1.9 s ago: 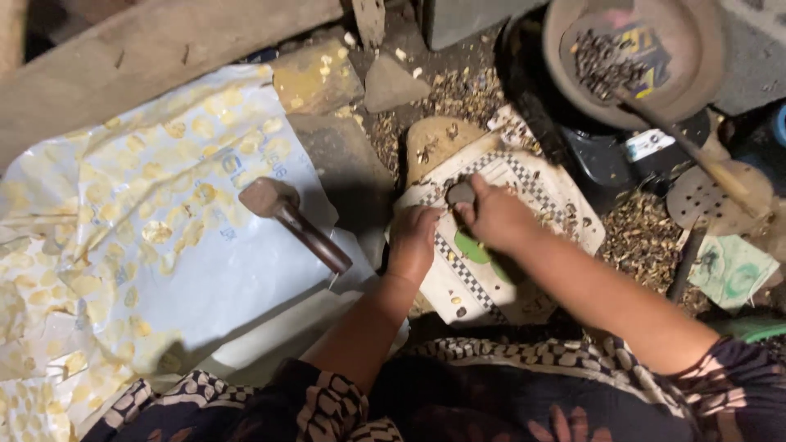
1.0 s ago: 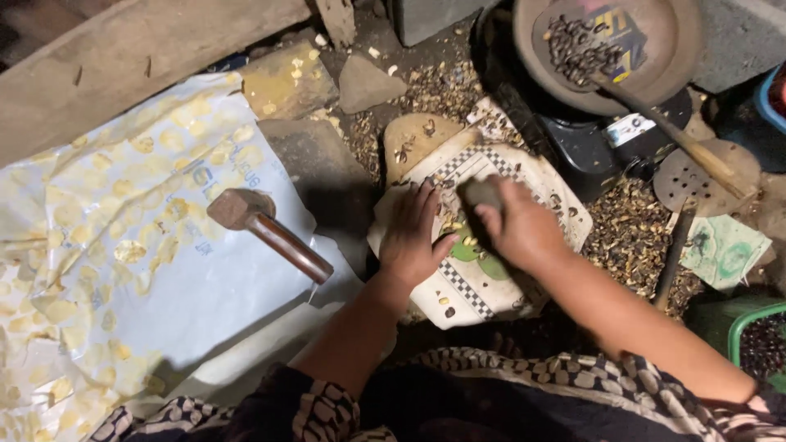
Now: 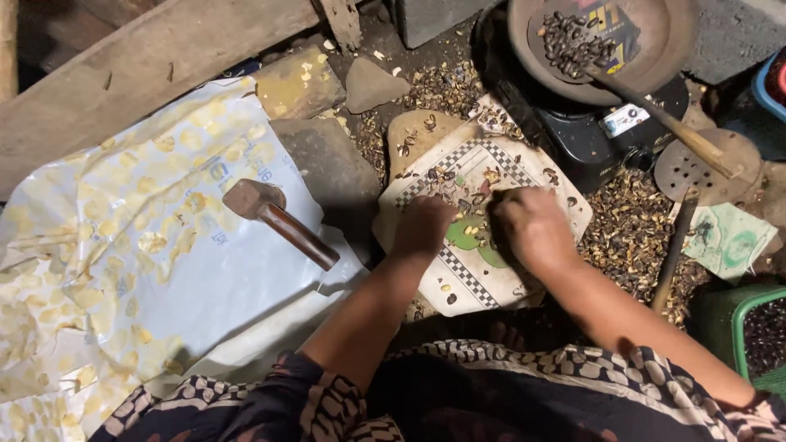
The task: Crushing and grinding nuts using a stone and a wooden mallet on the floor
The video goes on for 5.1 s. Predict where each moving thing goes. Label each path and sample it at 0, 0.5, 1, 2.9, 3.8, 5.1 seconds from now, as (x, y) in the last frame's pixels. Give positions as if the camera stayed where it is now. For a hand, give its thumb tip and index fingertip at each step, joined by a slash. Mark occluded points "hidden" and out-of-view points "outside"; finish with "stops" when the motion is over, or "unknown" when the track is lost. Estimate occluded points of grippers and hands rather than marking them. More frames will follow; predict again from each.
wooden-handled mallet: (278, 219) (278, 219) (278, 219) (278, 219) (278, 219) (250, 211)
handful of pale shelled kernels: (472, 228) (472, 228) hidden (403, 208) (431, 211) hidden
left hand: (454, 216)/(448, 221) (440, 220)/(443, 214) (445, 283)/(449, 277) (428, 193)/(419, 198) (446, 194)/(452, 198) (225, 247)/(218, 241)
right hand: (499, 217)/(499, 215) (467, 230)/(466, 218) (456, 238)/(453, 229) (465, 237)/(466, 229) (467, 199)/(480, 180) (233, 230)/(246, 236)

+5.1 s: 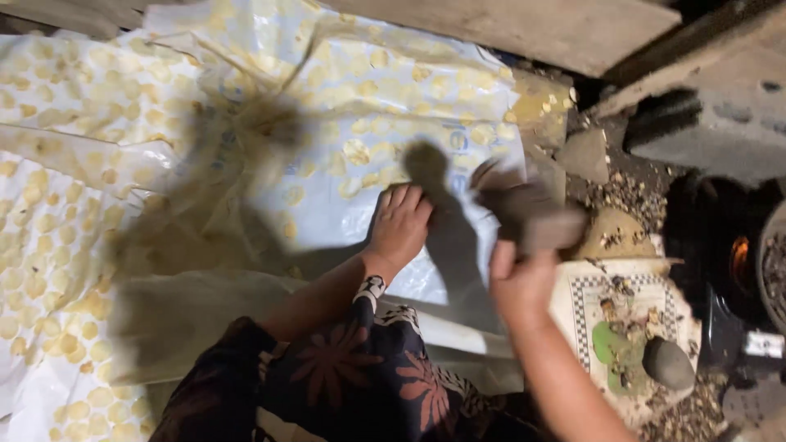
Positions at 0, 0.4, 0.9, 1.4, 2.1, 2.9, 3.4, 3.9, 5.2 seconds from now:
wooden-handled mallet: (528, 227) (487, 216) (505, 205) (460, 203) (464, 180) (414, 198) (389, 209) (361, 219) (332, 186)
handful of pale shelled kernels: hidden (400, 206) (385, 209) (370, 212) hidden hidden hidden hidden (283, 244)
left hand: (423, 213)/(424, 205) (404, 209)/(402, 202) (402, 210)/(397, 206) (374, 219)/(372, 210) (385, 207)/(382, 200) (342, 214)/(337, 199) (329, 222)/(333, 213) (320, 218)/(307, 209) (283, 242)/(285, 230)
right hand: (502, 231)/(503, 243) (467, 223)/(492, 222) (479, 218)/(486, 234) (438, 218)/(466, 219) (442, 201)/(454, 213) (412, 220)/(422, 205) (379, 226)/(405, 217) (357, 237)/(380, 241) (319, 202)/(348, 195)

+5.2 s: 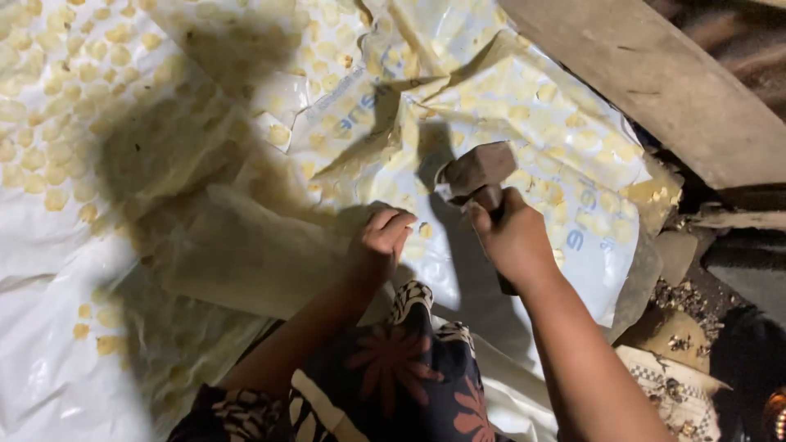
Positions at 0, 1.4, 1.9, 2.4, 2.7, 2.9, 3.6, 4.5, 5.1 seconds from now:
wooden-handled mallet: (485, 193) (514, 280) (493, 219) (444, 230) (472, 203) (447, 223) (544, 307) stops
plastic sheet with blue lettering and flattened chips: (497, 203) (497, 203) (497, 203) (497, 203) (497, 203) (497, 203) (467, 196) (485, 198) (498, 201)
left hand: (411, 225)/(417, 214) (244, 159)/(246, 140) (424, 220)/(427, 211) (364, 194)/(366, 177) (321, 186)/(318, 170) (373, 156)/(374, 140) (339, 142)/(312, 122) (349, 122)/(332, 103) (306, 50)/(307, 49)
right hand: (475, 205)/(496, 208) (499, 297)/(523, 284) (479, 227)/(499, 226) (441, 245)/(463, 234) (457, 224)/(487, 221) (442, 245)/(465, 238) (636, 273)/(622, 281) (654, 223)/(658, 226) (697, 251)/(691, 259)

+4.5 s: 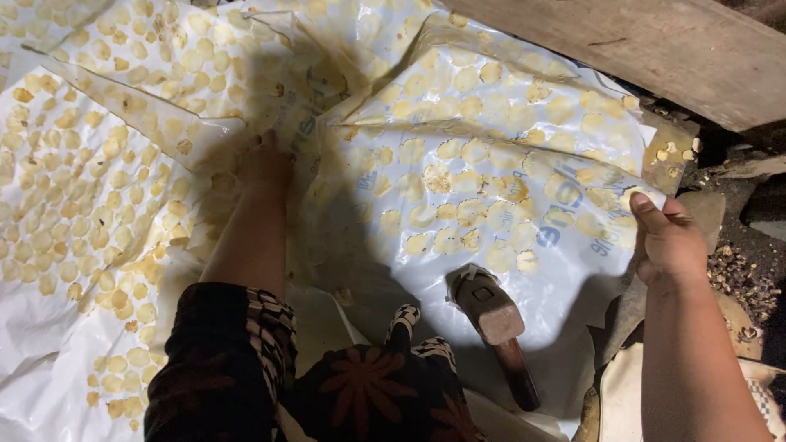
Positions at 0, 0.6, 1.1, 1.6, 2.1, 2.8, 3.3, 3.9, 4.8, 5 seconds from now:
wooden-handled mallet: (497, 329) (497, 329) (497, 329) (523, 308) (550, 311) stops
plastic sheet with blue lettering and flattened chips: (448, 203) (464, 202) (449, 206) (481, 199) (527, 190) stops
left hand: (288, 156)/(269, 141) (238, 93)/(240, 91) (272, 69)/(216, 48) (492, 239)/(504, 187) (459, 267)/(477, 204) (529, 422)/(551, 381) (513, 398)/(515, 380) outside (690, 435)/(699, 431) (678, 429)/(695, 424)
right hand: (638, 197)/(645, 200) (699, 221)/(693, 232) (641, 302)/(621, 298) (504, 322)/(520, 298) outside outside outside outside outside outside

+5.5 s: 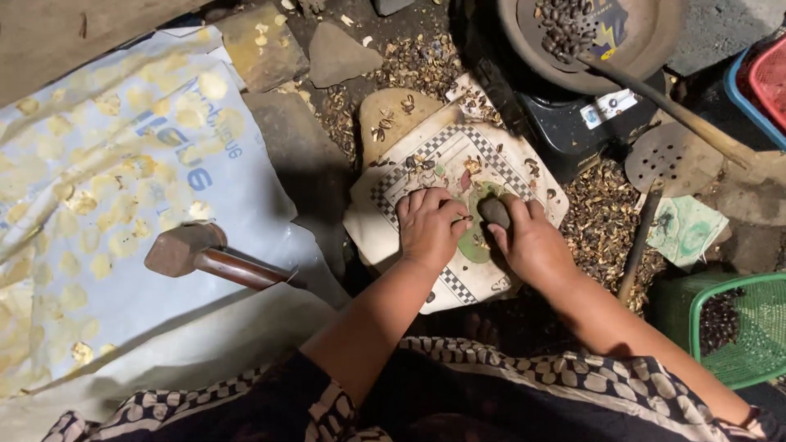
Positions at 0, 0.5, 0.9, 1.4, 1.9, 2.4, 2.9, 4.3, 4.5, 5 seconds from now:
round grey stone: (494, 210) (481, 213) (477, 215) (455, 191) (441, 200) (457, 197) (447, 182) (466, 185) (458, 183) (444, 187)
handful of dark roasted nuts: hidden hidden (440, 190) (427, 197) (419, 198) (411, 200) (403, 201) (428, 194) (421, 196) (401, 202)
left hand: (464, 226)/(462, 213) (436, 215)/(441, 199) (443, 205)/(438, 185) (427, 203)/(427, 194) (420, 206)/(420, 193) (430, 209)/(423, 192) (409, 203)/(406, 191) (429, 200)/(427, 192) (428, 208)/(423, 195) (405, 200)/(403, 191)
right hand: (491, 232)/(501, 198) (476, 228)/(485, 197) (473, 234)/(482, 202) (456, 213)/(455, 180) (445, 218)/(444, 186) (459, 220)/(458, 186) (445, 202)/(451, 172) (464, 204)/(470, 173) (458, 203)/(463, 170) (441, 209)/(445, 176)

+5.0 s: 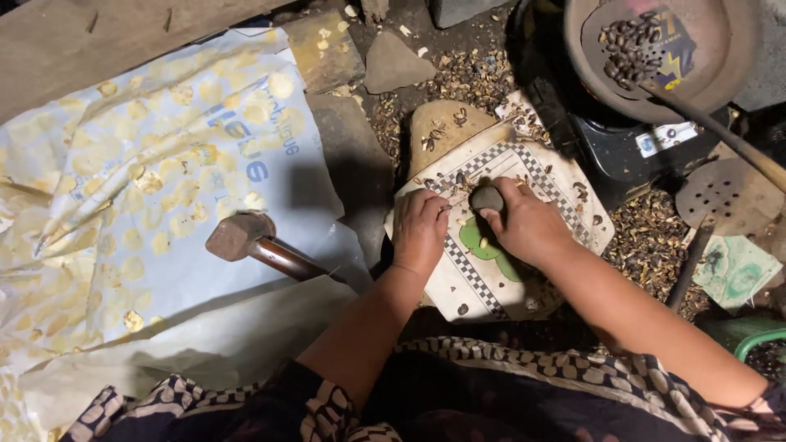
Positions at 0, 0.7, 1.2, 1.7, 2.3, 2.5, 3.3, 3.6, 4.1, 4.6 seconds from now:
round grey stone: (486, 199) (474, 192) (449, 203) (461, 201) (452, 187) (464, 197) (552, 205) stops
left hand: (448, 208)/(447, 199) (439, 212)/(443, 202) (432, 213)/(431, 197) (439, 208)/(435, 177) (441, 231)/(427, 191) (440, 232)/(427, 192) (435, 256)/(430, 236) (431, 250)/(428, 235) (437, 258)/(434, 242) (449, 271)/(445, 248)
right hand: (484, 220)/(491, 189) (475, 215)/(481, 183) (453, 225)/(451, 190) (465, 225)/(468, 197) (456, 218)/(459, 192) (472, 219)/(472, 189) (507, 239)/(502, 229) (521, 253)/(514, 243) (509, 224)/(508, 219) (499, 228)/(500, 224)

